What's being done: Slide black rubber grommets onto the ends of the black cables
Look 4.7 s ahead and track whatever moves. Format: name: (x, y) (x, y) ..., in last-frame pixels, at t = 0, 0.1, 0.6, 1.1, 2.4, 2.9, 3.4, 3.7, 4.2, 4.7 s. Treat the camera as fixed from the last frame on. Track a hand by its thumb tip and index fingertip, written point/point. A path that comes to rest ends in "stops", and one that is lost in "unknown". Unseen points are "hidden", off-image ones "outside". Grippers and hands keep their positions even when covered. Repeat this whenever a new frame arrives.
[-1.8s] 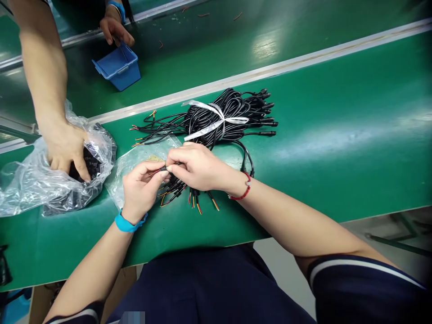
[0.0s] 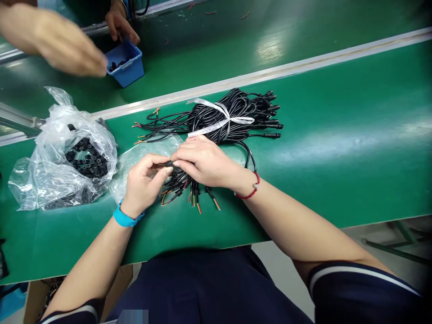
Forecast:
black cable: (164, 165) (162, 164) (162, 164) (185, 173) hidden hidden hidden hidden hidden hidden
black rubber grommet: (170, 164) (169, 162) (168, 161) (182, 183) hidden hidden hidden hidden hidden hidden
black rubber grommet: hidden hidden hidden hidden hidden hidden (100, 155) (143, 162) (151, 165) (150, 168)
left hand: (171, 170)/(168, 160) (169, 172)/(163, 155) (163, 166)/(163, 167) (179, 187)/(183, 185) (97, 158)/(102, 156) (105, 162)/(105, 164) (104, 159)/(105, 152) (143, 162)/(142, 157) (155, 170)/(157, 164) (150, 171)/(151, 162)
right hand: (175, 161)/(173, 166) (175, 161)/(174, 165) (174, 161)/(173, 164) (170, 136)/(169, 141) (176, 161)/(172, 167) (170, 165)/(168, 164) (171, 164)/(168, 165) (172, 164)/(172, 168) (167, 166)/(163, 165) (158, 165)/(158, 167)

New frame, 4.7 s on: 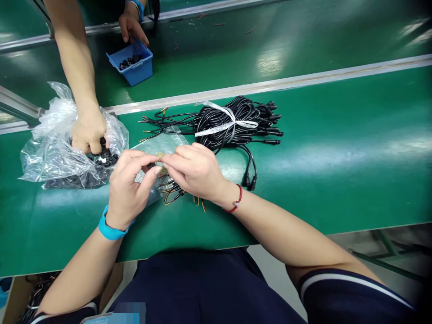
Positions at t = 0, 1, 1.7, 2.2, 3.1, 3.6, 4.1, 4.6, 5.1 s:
black cable: (163, 163) (168, 162) (168, 164) (169, 162) (171, 162) (172, 164) (173, 163) (171, 163) (175, 161)
black rubber grommet: (159, 164) (158, 161) (161, 162) (163, 164) (160, 161) (165, 166) (168, 163) (174, 162) (169, 163)
left hand: (158, 167)/(160, 159) (158, 159)/(163, 155) (161, 160)/(164, 158) (163, 162)/(164, 161) (161, 163)/(157, 158) (165, 170)/(168, 165) (170, 165)/(165, 163) (175, 166)/(173, 162) (172, 168)/(169, 164)
right hand: (166, 162)/(165, 164) (171, 161)/(168, 165) (172, 162)/(168, 168) (172, 159)/(169, 165) (179, 160)/(174, 163) (179, 163)/(178, 170) (179, 161)/(178, 169) (178, 160)/(178, 168) (181, 159)/(178, 164)

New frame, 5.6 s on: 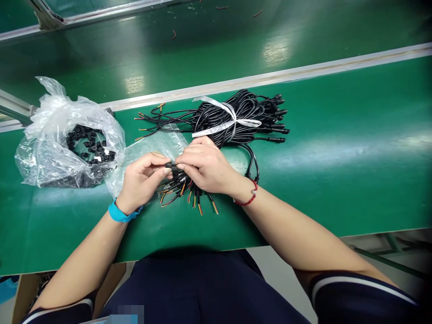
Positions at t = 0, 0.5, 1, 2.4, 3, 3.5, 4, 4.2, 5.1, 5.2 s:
black cable: (175, 166) (168, 166) (165, 164) (168, 169) (183, 170) (186, 171) hidden hidden hidden hidden
black rubber grommet: (170, 165) (173, 165) (171, 163) (173, 167) (177, 175) (182, 179) hidden hidden hidden hidden
left hand: (171, 170)/(170, 165) (175, 169)/(173, 166) (174, 168)/(171, 164) (170, 171)/(173, 172) (175, 177)/(171, 181) (184, 189)/(179, 189) (100, 158)/(102, 154) (103, 157)/(103, 155) (148, 159)/(151, 154) (149, 159)/(151, 153)
right hand: (179, 163)/(178, 170) (178, 161)/(178, 169) (178, 159)/(176, 166) (177, 166)/(178, 170) (179, 152)/(172, 151) (168, 125)/(171, 128) (171, 156)/(166, 153) (175, 159)/(169, 157) (175, 155)/(171, 157) (175, 154)/(171, 157)

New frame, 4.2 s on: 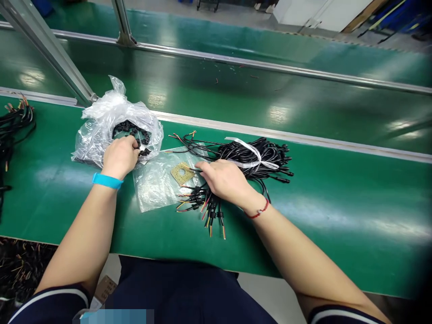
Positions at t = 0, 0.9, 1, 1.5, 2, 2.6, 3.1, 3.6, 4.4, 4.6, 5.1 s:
black cable: (196, 170) (205, 166) (206, 166) (206, 164) (203, 168) (204, 172) (204, 173) (208, 178) (203, 179) (202, 175) (197, 171)
black rubber grommet: hidden (190, 165) (190, 165) (188, 164) (188, 162) (197, 171) (197, 171) (204, 177) (201, 180) (205, 177) (203, 171)
left hand: (138, 151)/(138, 149) (190, 165)/(192, 161) (190, 165)/(192, 161) (189, 165)/(191, 160) (189, 163)/(190, 159) (199, 168)/(197, 171) (198, 176)/(197, 172) (201, 179)/(197, 176) unknown
right hand: (204, 172)/(197, 169) (216, 169)/(208, 169) (216, 168)/(207, 169) (214, 166)/(206, 167) (212, 169)/(203, 170) (213, 172)/(203, 172) (207, 175)/(204, 177) (209, 176)/(205, 177) (207, 180)/(204, 181) (206, 178)/(205, 180) (215, 174)/(207, 174)

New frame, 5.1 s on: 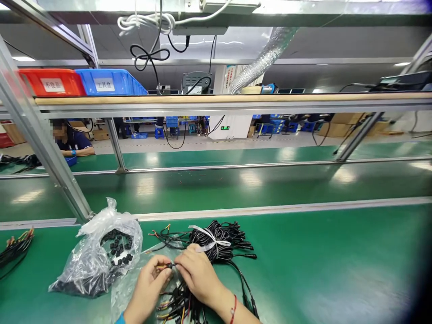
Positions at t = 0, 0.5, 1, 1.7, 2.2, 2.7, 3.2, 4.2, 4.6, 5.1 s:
black cable: (166, 265) (170, 271) (177, 256) (168, 263) (174, 263) (166, 262) (169, 267) hidden hidden hidden
black rubber grommet: hidden hidden hidden hidden hidden hidden hidden hidden (124, 258) (137, 244)
left hand: (170, 268)/(171, 266) (174, 272)/(176, 276) (171, 261)/(172, 257) (173, 266)/(173, 264) (171, 266)/(173, 262) (171, 266)/(171, 264) (173, 271)/(174, 268) (122, 260)/(123, 260) (117, 262)/(121, 261) (136, 247)/(138, 242)
right hand: (179, 265)/(175, 267) (180, 270)/(180, 279) (180, 261)/(173, 259) (179, 261)/(177, 270) (176, 262)/(176, 269) (177, 262)/(174, 265) (179, 265)/(177, 270) (172, 278)/(167, 276) (178, 279)/(172, 281) (180, 276)/(175, 283)

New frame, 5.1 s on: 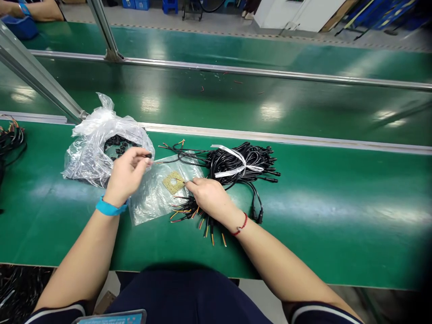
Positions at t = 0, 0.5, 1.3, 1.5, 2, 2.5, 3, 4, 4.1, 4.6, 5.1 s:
black cable: (184, 183) (193, 178) (188, 181) (188, 182) (191, 180) (194, 182) (195, 185) (183, 183) (193, 184) (186, 185) (185, 185)
black rubber grommet: (148, 156) (172, 171) (177, 177) (181, 182) (184, 178) (187, 181) (188, 183) (188, 183) (188, 183) (192, 185) (191, 185)
left hand: (146, 159)/(148, 154) (173, 173)/(176, 170) (177, 178)/(180, 175) (184, 183)/(187, 182) (186, 180)/(184, 175) (188, 185)/(185, 180) (190, 185)/(187, 181) (190, 187)/(190, 184) (190, 186)/(189, 181) (190, 188)/(189, 185) (192, 189)/(192, 184)
right hand: (196, 187)/(190, 190) (200, 183)/(193, 180) (197, 185)/(190, 183) (195, 186)/(189, 184) (199, 185)/(192, 183) (201, 184)/(196, 188) (203, 186)/(200, 194) (195, 186)/(192, 189) (195, 187)/(192, 185) (200, 187)/(195, 190) (197, 187)/(194, 193)

